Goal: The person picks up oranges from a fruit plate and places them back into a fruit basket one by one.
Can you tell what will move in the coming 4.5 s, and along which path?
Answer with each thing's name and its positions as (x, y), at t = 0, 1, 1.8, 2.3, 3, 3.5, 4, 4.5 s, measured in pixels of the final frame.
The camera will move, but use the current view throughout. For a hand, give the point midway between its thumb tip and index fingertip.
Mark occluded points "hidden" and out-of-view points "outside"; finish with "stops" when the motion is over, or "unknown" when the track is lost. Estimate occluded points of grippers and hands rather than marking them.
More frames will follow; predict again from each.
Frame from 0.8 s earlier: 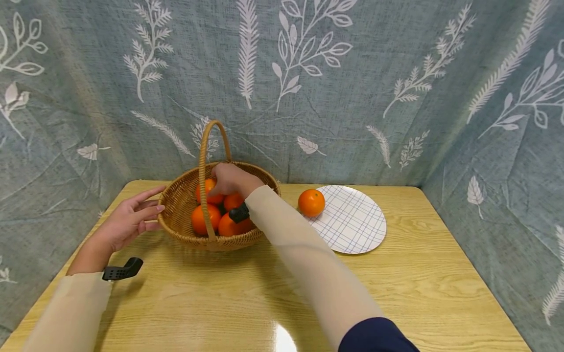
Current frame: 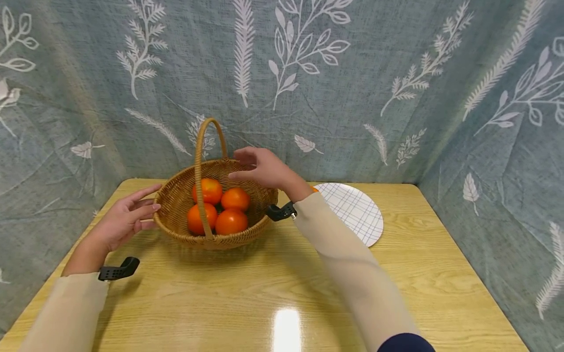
orange: (308, 201) (308, 201) (309, 201) (309, 201) (309, 198) (304, 190) (296, 179) (284, 173)
right hand: (223, 166) (293, 190) (297, 197) (298, 196) (298, 193) (294, 186) (286, 175) (275, 169)

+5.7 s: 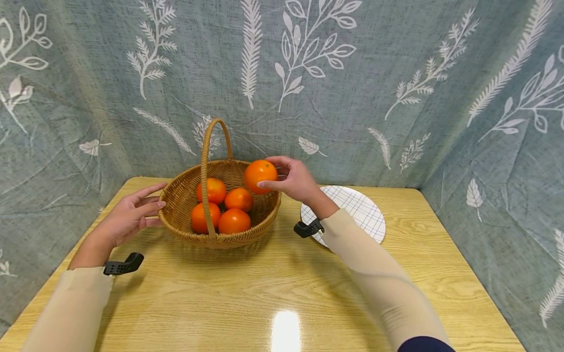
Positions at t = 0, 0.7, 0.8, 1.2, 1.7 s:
orange: (261, 177) (255, 188) (255, 189) (253, 196) (257, 203)
right hand: (252, 173) (244, 183) (244, 185) (241, 192) (244, 203)

